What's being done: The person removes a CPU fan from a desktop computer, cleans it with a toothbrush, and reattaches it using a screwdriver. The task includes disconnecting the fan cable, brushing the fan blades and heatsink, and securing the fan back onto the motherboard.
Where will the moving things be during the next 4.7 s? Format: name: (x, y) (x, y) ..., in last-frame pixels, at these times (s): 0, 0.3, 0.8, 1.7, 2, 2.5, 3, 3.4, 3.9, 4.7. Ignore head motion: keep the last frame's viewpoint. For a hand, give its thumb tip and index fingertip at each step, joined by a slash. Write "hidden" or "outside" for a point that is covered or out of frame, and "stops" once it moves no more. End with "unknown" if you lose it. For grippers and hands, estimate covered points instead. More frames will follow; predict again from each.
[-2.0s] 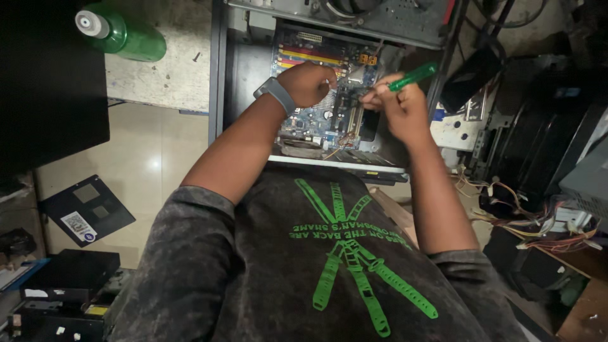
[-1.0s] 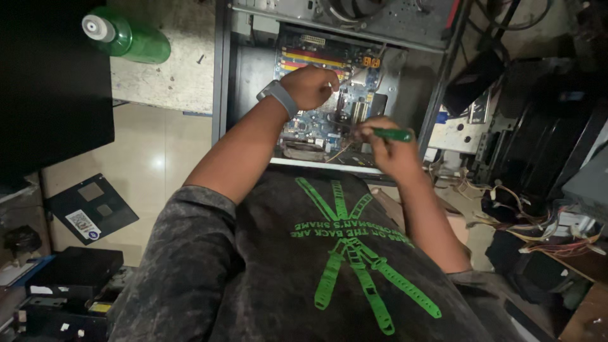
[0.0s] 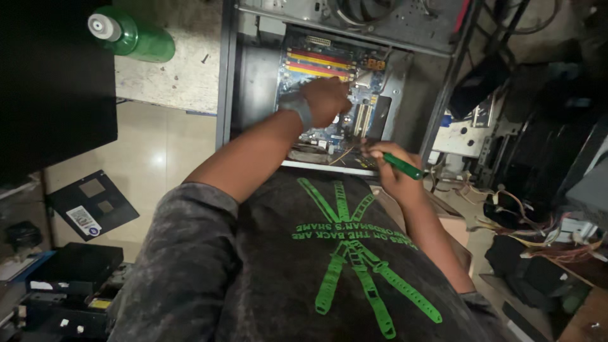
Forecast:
green-handled screwdriver: (386, 158) (385, 157) (385, 155) (415, 149) (420, 141) (407, 161) (399, 154) (397, 151) (388, 148) (381, 144)
left hand: (327, 111)/(340, 113) (336, 116)/(341, 108) (335, 114)/(338, 117) (341, 107)/(355, 108) (346, 119)/(369, 117) (342, 80)/(356, 74) (341, 88)/(344, 84) (341, 87)/(346, 83) (345, 92)/(345, 87) (344, 98)/(346, 92)
right hand: (373, 153)/(371, 149) (376, 153)/(370, 150) (374, 154)/(368, 151) (433, 198)/(403, 137) (419, 161)/(412, 132) (418, 170)/(415, 169) (415, 169)/(405, 159) (406, 164)/(392, 155) (406, 152)/(402, 152) (408, 161)/(399, 153)

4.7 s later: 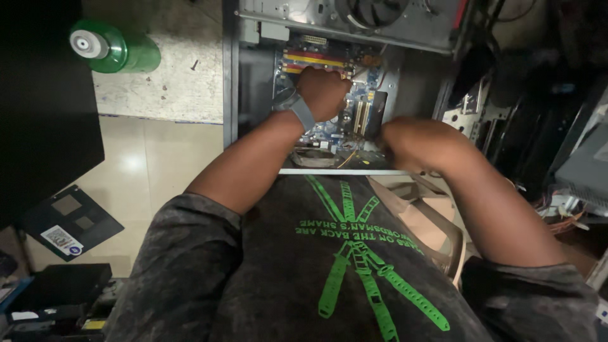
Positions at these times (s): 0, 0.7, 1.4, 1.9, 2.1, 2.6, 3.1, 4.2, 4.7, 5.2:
green-handled screwdriver: (378, 145) (367, 160) (374, 158) (374, 157) (376, 161) (389, 158) (382, 155) (380, 151) (363, 140) (378, 145)
left hand: (339, 100)/(341, 94) (333, 102)/(338, 96) (334, 99)/(339, 96) (334, 101)/(339, 97) (334, 105)/(335, 99) (328, 106)/(337, 107) (329, 111)/(336, 114) (323, 115)/(327, 115) (326, 116)/(328, 113) (325, 115)/(333, 116)
right hand: (406, 162)/(396, 154) (384, 190)/(382, 185) (387, 175)/(391, 175) (393, 177)/(378, 167) (394, 185)/(385, 173) (397, 170)/(394, 165) (392, 168)/(387, 166) (403, 170)/(382, 160) (398, 165)/(390, 163) (406, 163)/(402, 167)

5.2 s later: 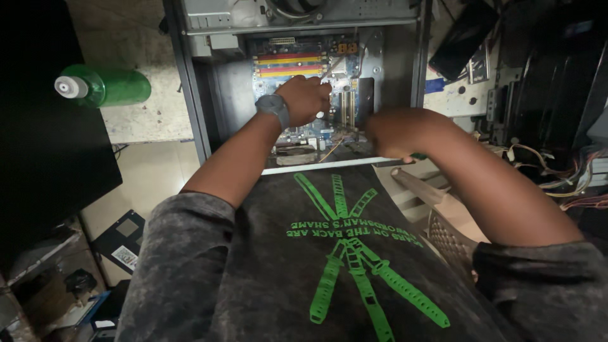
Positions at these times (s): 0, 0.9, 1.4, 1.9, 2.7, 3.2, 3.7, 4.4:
green-handled screwdriver: (366, 136) (397, 140) (395, 139) (380, 148) (369, 134) (357, 136) (357, 137) (365, 145)
left hand: (313, 113)/(322, 113) (319, 112)/(318, 110) (314, 107)/(326, 98) (325, 122)/(328, 108) (314, 136)/(317, 131) (315, 132)/(314, 124) (311, 133)/(308, 129) (310, 134)/(309, 132)
right hand: (397, 150)/(395, 154) (410, 155)/(401, 139) (405, 152)/(403, 151) (395, 164)/(383, 155) (380, 152)/(378, 154) (371, 160)/(371, 161) (371, 157)/(371, 157) (382, 159)/(377, 156)

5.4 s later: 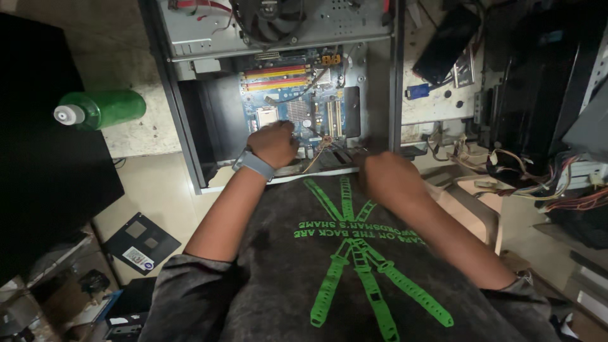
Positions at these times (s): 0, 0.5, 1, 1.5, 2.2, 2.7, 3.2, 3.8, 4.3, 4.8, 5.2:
green-handled screwdriver: (355, 159) (336, 133) (319, 101) (334, 85) (333, 85) (331, 86) (328, 83) (327, 83) (336, 111) (353, 163) (352, 165)
left hand: (295, 141)/(291, 130) (319, 143)/(327, 138) (320, 123)/(321, 122) (323, 119)/(322, 118) (323, 121)/(324, 119) (323, 122)/(323, 120) (322, 122)/(323, 119) (319, 122)/(321, 120) (326, 132)/(320, 127) (310, 109)/(321, 102) (312, 107)/(320, 101)
right hand: (368, 179)/(370, 177) (347, 148)/(351, 139) (302, 89)/(311, 88) (317, 61)/(327, 83) (316, 62)/(325, 83) (313, 64)/(324, 84) (311, 64)/(323, 83) (308, 65)/(320, 86) (321, 91)/(330, 115) (349, 146)/(349, 166) (344, 141)/(348, 167)

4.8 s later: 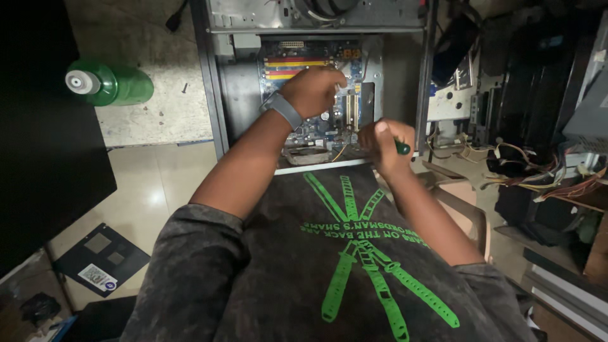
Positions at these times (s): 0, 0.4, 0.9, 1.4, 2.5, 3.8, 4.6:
green-handled screwdriver: (384, 143) (382, 145) (379, 90) (378, 67) (380, 107) (388, 148) (372, 151)
left hand: (330, 93)/(342, 87) (333, 91)/(341, 86) (327, 96)/(335, 91) (328, 98)/(330, 95) (337, 126)/(338, 120) (327, 84)/(335, 78) (326, 86)/(332, 84)
right hand: (384, 124)/(376, 147) (378, 120)/(376, 148) (371, 60)/(375, 89) (377, 31)/(378, 50) (377, 74)/(377, 104) (396, 117)/(393, 143) (370, 130)/(366, 153)

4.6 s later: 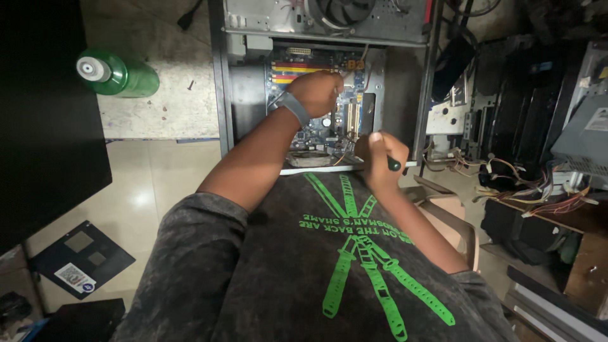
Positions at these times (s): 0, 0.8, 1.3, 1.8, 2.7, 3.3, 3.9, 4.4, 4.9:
green-handled screwdriver: (378, 156) (404, 146) (404, 145) (407, 143) (418, 142) (426, 142) (423, 138) (408, 148) (409, 160)
left hand: (334, 93)/(339, 91) (322, 118)/(337, 101) (323, 112)/(337, 100) (322, 112)/(338, 92) (316, 138)/(324, 119) (313, 137)/(321, 112) (312, 131)/(326, 112) (317, 130)/(325, 118) (305, 100)/(307, 82)
right hand: (377, 136)/(372, 158) (435, 152)/(415, 160) (429, 152)/(410, 160) (433, 150)/(413, 161) (438, 149)/(415, 154) (437, 142)/(415, 150) (420, 137)/(413, 145) (405, 148)/(404, 144) (403, 158)/(406, 151)

